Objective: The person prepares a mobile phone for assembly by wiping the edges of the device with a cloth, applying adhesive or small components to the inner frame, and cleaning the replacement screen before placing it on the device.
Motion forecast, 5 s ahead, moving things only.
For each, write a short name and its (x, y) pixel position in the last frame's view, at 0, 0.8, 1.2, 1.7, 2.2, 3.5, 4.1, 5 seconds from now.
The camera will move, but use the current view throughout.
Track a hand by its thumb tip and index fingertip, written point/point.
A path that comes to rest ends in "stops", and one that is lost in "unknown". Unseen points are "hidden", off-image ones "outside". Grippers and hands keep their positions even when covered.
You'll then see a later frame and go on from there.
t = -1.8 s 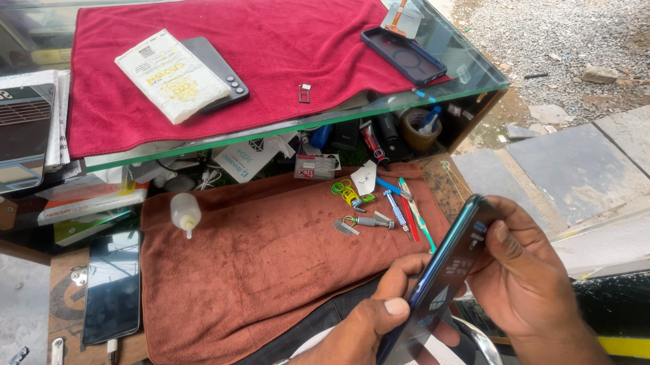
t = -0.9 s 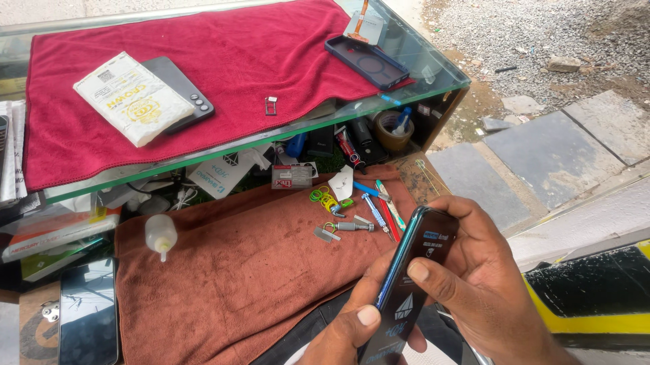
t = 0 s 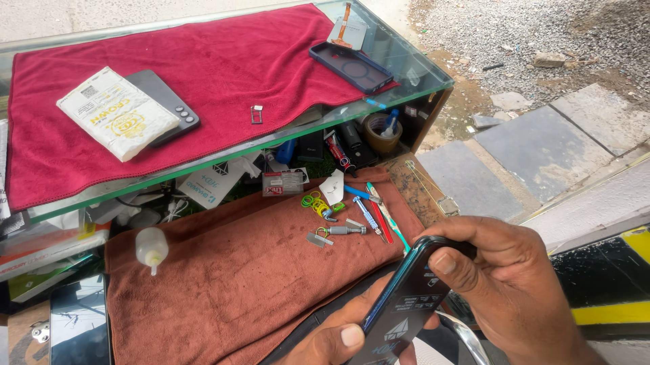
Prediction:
black phone with printed screen protector: (408, 308) (406, 304) (404, 302) (400, 299) (380, 283) (152, 235) (214, 247) (289, 290)
left hand: (355, 336)/(415, 276) (356, 330)/(411, 274) (357, 328)/(416, 277) (356, 321)/(405, 264) (341, 286)/(395, 261) (114, 220)/(121, 196) (193, 224)/(198, 193) (265, 250)/(270, 228)
right hand: (438, 259)/(419, 244) (438, 255)/(418, 240) (438, 254)/(420, 237) (432, 246)/(414, 231) (402, 219)/(386, 213) (299, 185)/(298, 184) (322, 203)/(322, 201) (388, 233)/(386, 246)

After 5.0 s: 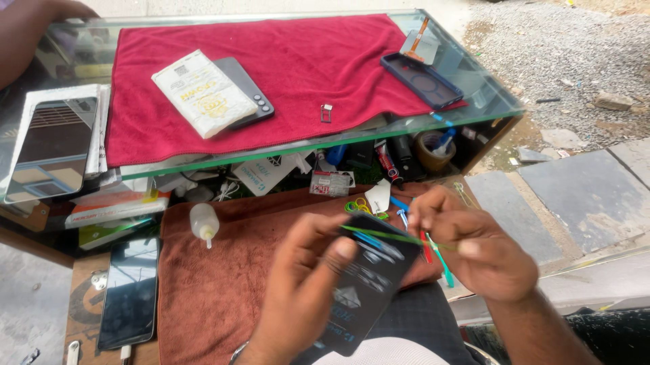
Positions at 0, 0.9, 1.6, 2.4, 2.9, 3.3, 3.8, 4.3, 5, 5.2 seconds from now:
black phone with printed screen protector: (364, 282) (396, 262) (379, 267) (353, 262) (324, 244) (326, 246) (323, 244) (321, 246) (338, 244) (342, 243)
SIM card tray: (326, 114) (326, 114) (326, 114) (326, 114) (326, 114) (326, 114) (326, 114) (319, 118) (343, 169) (351, 186)
single yellow rubber band: (396, 238) (485, 186) (461, 242) hidden hidden hidden hidden hidden (355, 104) (355, 104)
left hand: (348, 239)/(349, 219) (380, 265)/(370, 241) (363, 247)/(366, 229) (345, 220)/(352, 208) (310, 222)/(279, 188) (309, 218)/(281, 194) (307, 216)/(280, 193) (306, 219)/(284, 195) (356, 231)/(354, 228) (360, 236)/(355, 233)
right hand: (474, 245)/(460, 258) (492, 205)/(457, 161) (484, 254)/(430, 169) (356, 83)/(361, 79) (324, 107)/(327, 107) (319, 113)/(322, 110) (321, 101)/(338, 109) (308, 102)/(319, 112) (364, 220)/(363, 229) (367, 226)/(362, 231)

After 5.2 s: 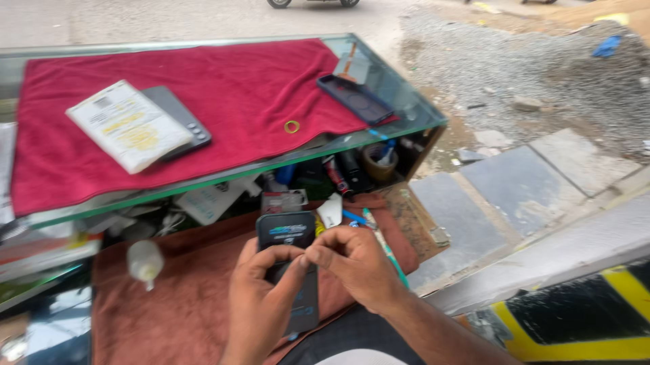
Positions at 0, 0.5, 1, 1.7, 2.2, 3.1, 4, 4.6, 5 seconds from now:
black phone with printed screen protector: (288, 272) (264, 259) (247, 258) (261, 266) (271, 273) (324, 256) (233, 162) (221, 157) (221, 157)
SIM card tray: (295, 210) (320, 256) (318, 286) hidden hidden hidden hidden hidden hidden
left hand: (306, 261)/(302, 258) (269, 251)/(247, 223) (256, 264)/(174, 206) (264, 268)/(192, 222) (224, 250)/(260, 242) (335, 289)/(294, 237) (216, 197)/(234, 136) (271, 274)/(270, 267) (243, 228)/(243, 217)
right hand: (313, 251)/(310, 255) (337, 250)/(331, 248) (325, 288)/(318, 280) (324, 316)/(327, 278) (320, 299)/(326, 269) (342, 240)/(332, 235) (363, 239)/(362, 226) (321, 245)/(323, 232) (315, 250)/(318, 235)

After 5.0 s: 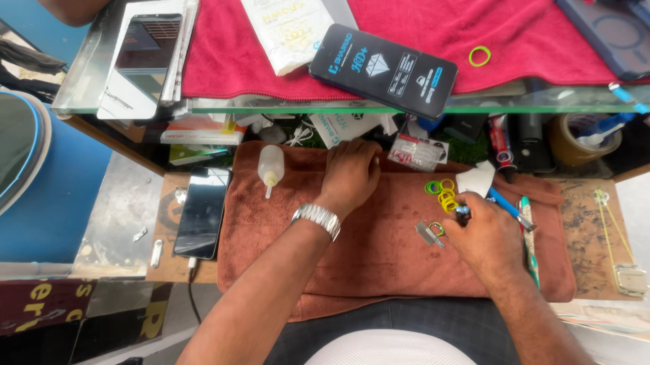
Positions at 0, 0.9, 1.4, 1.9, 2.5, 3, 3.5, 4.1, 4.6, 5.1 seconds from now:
bunch of yellow and green rubber bands: (444, 194) (444, 194) (444, 194) (444, 194) (444, 194) (444, 194) (444, 194) (461, 202) (457, 204) (467, 223)
dark earbud case with blue interior: hidden hidden (368, 136) (360, 226) (375, 261) (378, 190) (381, 132) stops
small wireless earbud: (462, 213) (463, 215) (435, 219) (396, 253) (370, 273) hidden hidden hidden hidden hidden
left hand: (375, 162)/(378, 150) (402, 129)/(411, 120) (382, 136)/(368, 117) (343, 210)/(356, 203) (382, 248)/(379, 233) (387, 146)/(376, 118) (434, 188)/(446, 163) (445, 214)/(448, 195) (448, 207)/(447, 195) (446, 238)/(472, 204)
right hand: (448, 218)/(459, 202) (446, 220)/(462, 203) (430, 227)/(436, 209) (404, 256)/(399, 223) (389, 272)/(392, 241) (479, 231)/(478, 212) (472, 232)/(473, 225) (464, 223)/(468, 185) (450, 212)/(447, 199) (481, 208)/(450, 197)

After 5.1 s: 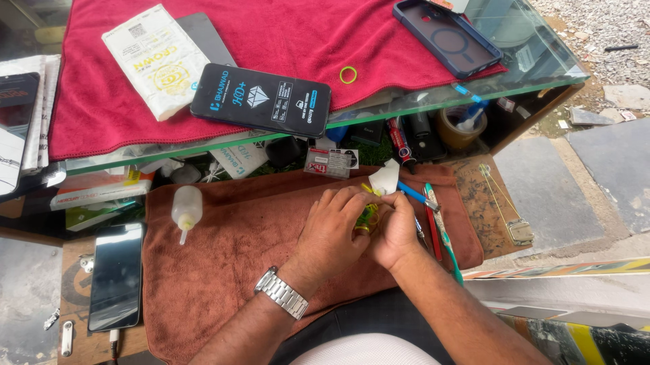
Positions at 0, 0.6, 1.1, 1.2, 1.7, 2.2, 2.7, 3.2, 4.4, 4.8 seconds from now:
bunch of yellow and green rubber bands: (367, 217) (387, 222) (406, 218) (410, 217) (428, 213) (406, 212) (410, 214) (400, 211) (408, 219) (393, 236)
stubby gray metal screwdriver: (382, 237) (382, 237) (382, 237) (382, 237) (382, 237) (382, 237) (382, 237) (382, 237) (382, 237) (352, 219)
left hand: (358, 235)/(370, 199) (379, 223)/(378, 215) (371, 191)/(365, 179) (367, 188)/(363, 182) (367, 188)/(362, 169) (360, 186)/(356, 181) (345, 183)/(343, 181) (350, 182)/(350, 180) (367, 235)/(369, 221) (332, 205)/(331, 203)
right hand: (386, 201)/(360, 197) (382, 201)/(378, 204) (419, 177)/(410, 177) (407, 183)/(405, 176) (430, 192)/(425, 196) (412, 190)/(400, 199) (417, 192)/(405, 199) (413, 189)/(397, 192) (419, 193)/(407, 198) (402, 210)/(383, 215)

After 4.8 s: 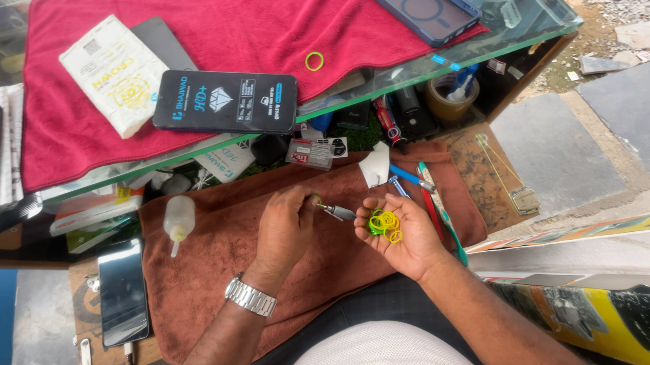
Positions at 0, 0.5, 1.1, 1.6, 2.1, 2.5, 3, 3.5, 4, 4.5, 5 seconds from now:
bunch of yellow and green rubber bands: (385, 224) (367, 232) (367, 192) (322, 48) stops
stubby gray metal screwdriver: (340, 212) (327, 246) (327, 246) (327, 246) (332, 251) (367, 45) (385, 26) stops
small silvery flat strips: hidden (326, 218) (324, 218) (331, 220) (319, 172) (352, 36) (363, 51) stops
white paper scrap: (375, 165) (375, 165) (375, 165) (375, 165) (375, 165) (375, 165) (375, 165) (380, 167) (414, 209) (407, 234) (397, 224)
flat blue-handled tool: (408, 176) (408, 176) (408, 176) (408, 176) (408, 176) (408, 176) (408, 176) (412, 197) (416, 219) (420, 241) (413, 238)
blue and silver precision screwdriver: (399, 188) (399, 188) (399, 188) (399, 188) (399, 188) (399, 188) (399, 188) (386, 193) (432, 223) (427, 239) (432, 244)
left hand: (315, 201)/(314, 199) (318, 219)/(316, 214) (305, 221)/(307, 214) (319, 234)/(320, 220) (304, 189)/(289, 187) (314, 44)/(292, 22) (338, 264)/(335, 243) (375, 216)/(370, 188) (396, 213)/(406, 191) (405, 224)/(407, 214) (388, 224)/(393, 221)
right hand: (390, 197)/(371, 204) (372, 205)/(349, 211) (360, 158)/(355, 178) (303, 36)/(312, 8) (334, 259)/(336, 248) (416, 33)/(411, 14) (394, 206)/(415, 168) (388, 204)/(399, 181) (420, 232)/(420, 230) (414, 247)/(419, 238) (414, 255)/(424, 243)

